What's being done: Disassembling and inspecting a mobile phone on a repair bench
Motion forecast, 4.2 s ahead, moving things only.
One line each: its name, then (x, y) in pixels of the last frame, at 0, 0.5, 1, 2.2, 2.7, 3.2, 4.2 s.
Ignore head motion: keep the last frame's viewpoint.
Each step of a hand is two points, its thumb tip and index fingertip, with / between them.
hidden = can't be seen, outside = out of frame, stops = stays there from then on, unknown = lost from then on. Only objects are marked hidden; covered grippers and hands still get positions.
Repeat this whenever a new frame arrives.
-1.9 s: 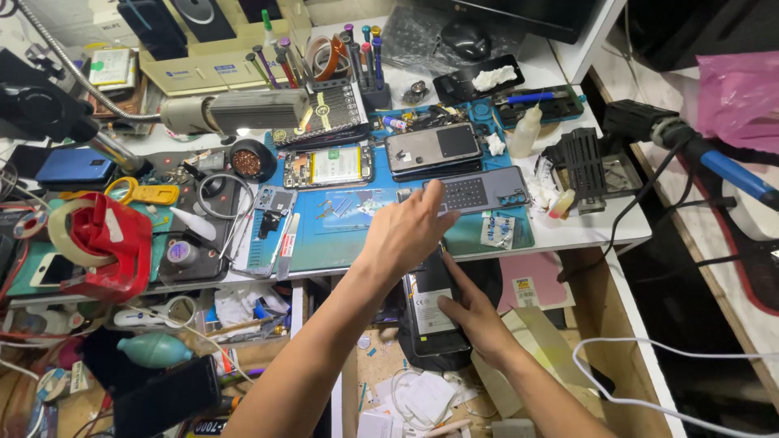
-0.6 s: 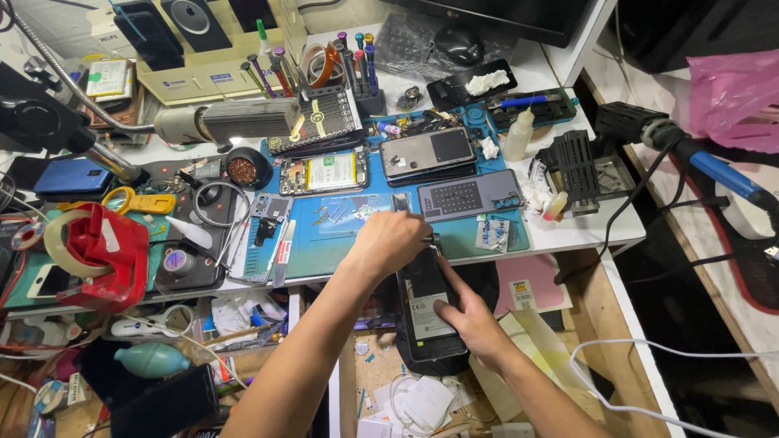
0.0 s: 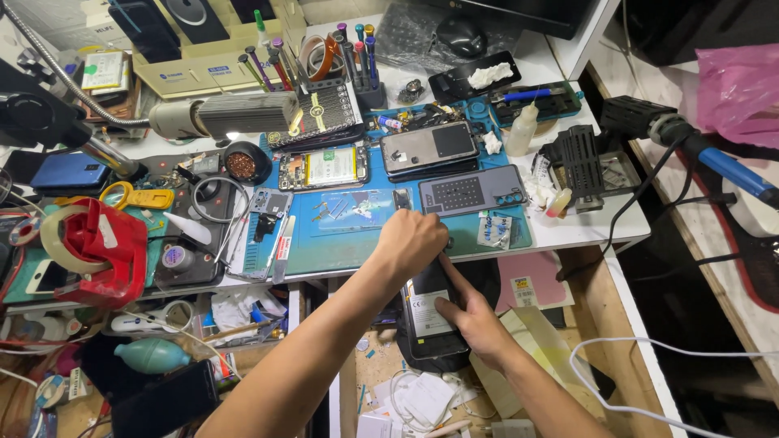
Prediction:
black smartphone with back cover removed: (430, 299) (431, 301) (430, 300) (460, 295) (444, 287) (449, 293) (433, 300)
small dark precision screwdriver with silver cap: hidden hidden hidden (387, 358) hidden hidden (405, 261)
left hand: (431, 238)/(426, 245) (424, 238)/(424, 237) (424, 192)/(432, 194) (417, 349)/(430, 335) unknown
right hand: (436, 300)/(442, 254) (436, 301)/(443, 255) (438, 301)/(443, 254) (467, 310)/(507, 256) (452, 295)/(487, 249) (458, 296)/(469, 258) (444, 309)/(441, 321)

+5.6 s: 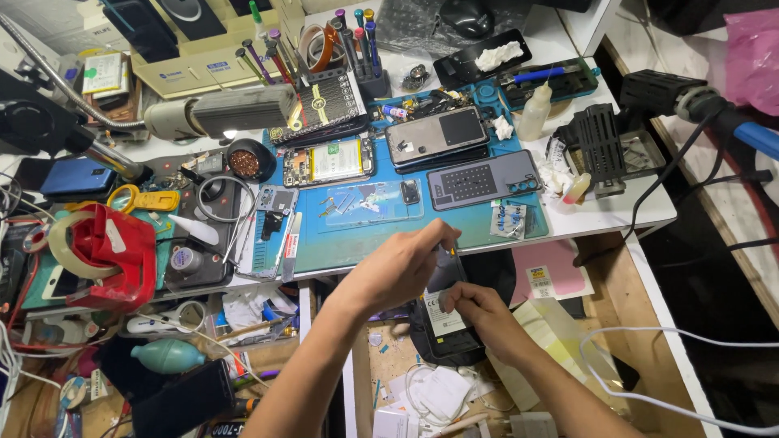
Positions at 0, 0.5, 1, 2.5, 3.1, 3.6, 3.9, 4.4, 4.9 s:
small dark precision screwdriver with silver cap: hidden hidden hidden (426, 241) (426, 253) (360, 234) hidden hidden hidden
left hand: (429, 253)/(441, 245) (446, 245)/(442, 233) (457, 247)/(432, 234) (426, 250)/(428, 234) (437, 265)/(435, 246) (373, 241)/(364, 229) (398, 250)/(396, 242) (406, 241)/(408, 235) (419, 240)/(410, 231)
right hand: (455, 299)/(451, 313) (456, 296)/(443, 305) (450, 292)/(445, 259) (450, 292)/(441, 259) (455, 279)/(458, 303) (450, 290)/(455, 309) (453, 294)/(457, 311) (450, 290)/(455, 310) (445, 293)/(452, 308)

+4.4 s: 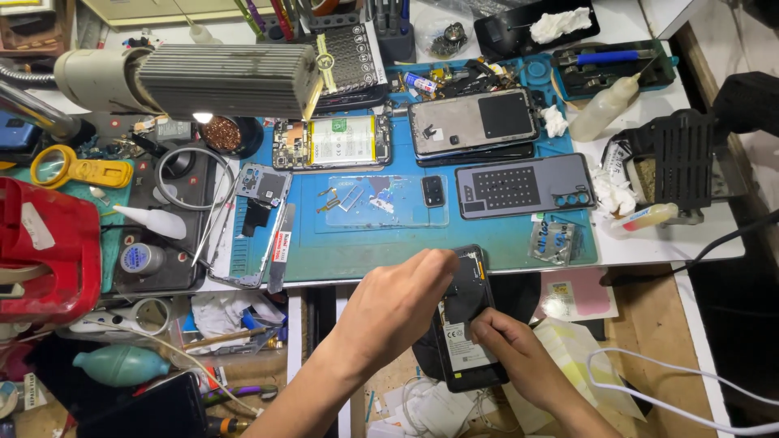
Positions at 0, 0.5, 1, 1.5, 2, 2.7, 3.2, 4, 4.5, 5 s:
black smartphone with back cover removed: (466, 319) (469, 328) (473, 339) stops
left hand: (442, 278)/(446, 269) (458, 275)/(452, 268) (496, 275)/(467, 261) (497, 275)/(460, 253) (494, 280)/(459, 254) (457, 281)/(464, 263) (452, 282)/(459, 266) (493, 266)/(463, 252) (493, 277)/(454, 260) (483, 280)/(450, 253)

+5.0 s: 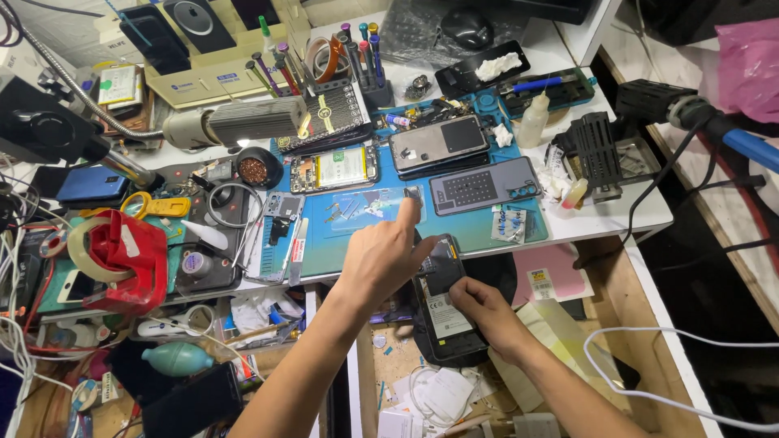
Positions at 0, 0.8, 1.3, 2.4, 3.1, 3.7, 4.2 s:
small dark precision screwdriver with silver cap: hidden (413, 246) (425, 260) (411, 329) (410, 329) (408, 330) (416, 340)
left hand: (437, 242)/(411, 224) (422, 256)/(420, 246) (439, 273)/(439, 264) (436, 323)/(431, 327) (436, 324)/(429, 331) (434, 325)/(427, 333) (442, 339)/(437, 341)
right hand: (451, 289)/(458, 307) (453, 287)/(458, 306) (454, 286)/(459, 310) (453, 292)/(461, 311) (462, 182)/(473, 188) (474, 174)/(472, 176) (453, 281)/(447, 258)

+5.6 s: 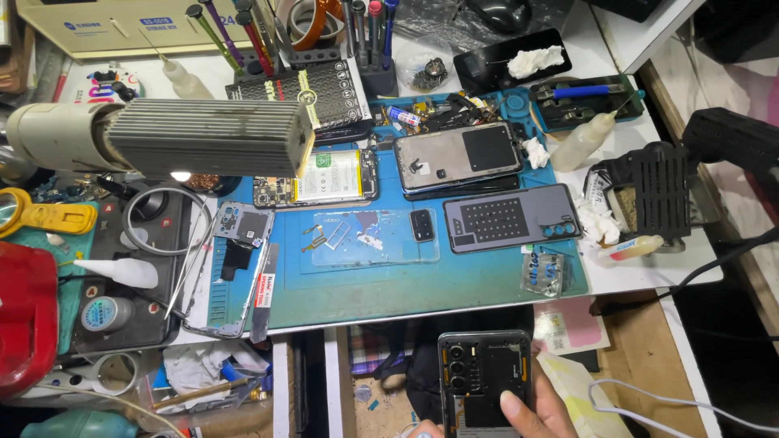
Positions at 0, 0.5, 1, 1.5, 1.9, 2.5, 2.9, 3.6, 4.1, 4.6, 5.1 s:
black smartphone with back cover removed: (487, 408) (485, 403) (466, 390) (456, 389) (455, 379) (458, 386) (460, 399) (456, 398) (459, 406) (454, 399) (452, 397)
small dark precision screwdriver with silver cap: hidden hidden (381, 414) (382, 393) (410, 376) hidden hidden hidden hidden hidden hidden
right hand: (510, 393)/(507, 340) (507, 392)/(499, 338) (473, 391)/(465, 331) (456, 389)/(443, 347) (457, 383)/(447, 336) (457, 388)/(445, 345) (457, 389)/(443, 342) (456, 398)/(458, 328) (460, 403)/(452, 333) (456, 396)/(446, 331) (456, 393)/(448, 329)

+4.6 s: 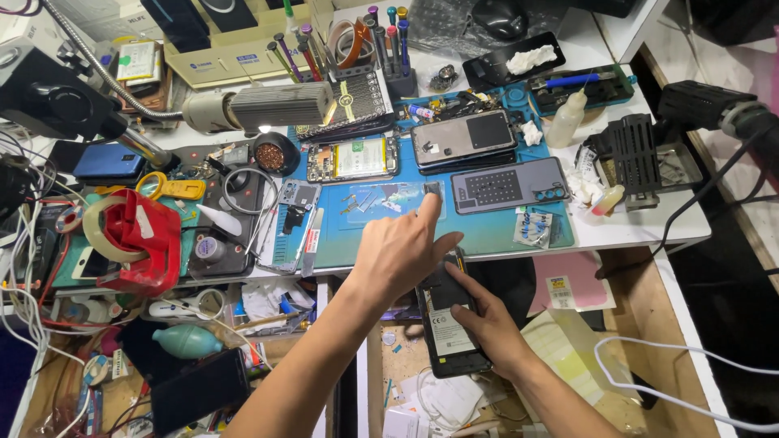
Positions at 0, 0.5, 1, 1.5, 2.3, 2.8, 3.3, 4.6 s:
small dark precision screwdriver with silver cap: hidden hidden hidden (422, 228) hidden hidden (435, 232) (397, 325)
left hand: (458, 237)/(427, 218) (462, 242)/(436, 219) (438, 240)/(435, 217) (425, 233)/(427, 223) (452, 228)/(427, 223) (425, 244)/(447, 233) (428, 237)/(431, 230) (419, 315)/(417, 321)
right hand: (450, 308)/(447, 266) (451, 308)/(449, 264) (450, 308)/(449, 266) (449, 308)/(448, 266) (453, 307)/(451, 264) (452, 307)/(450, 265) (450, 307)/(449, 266) (460, 288)/(464, 305)

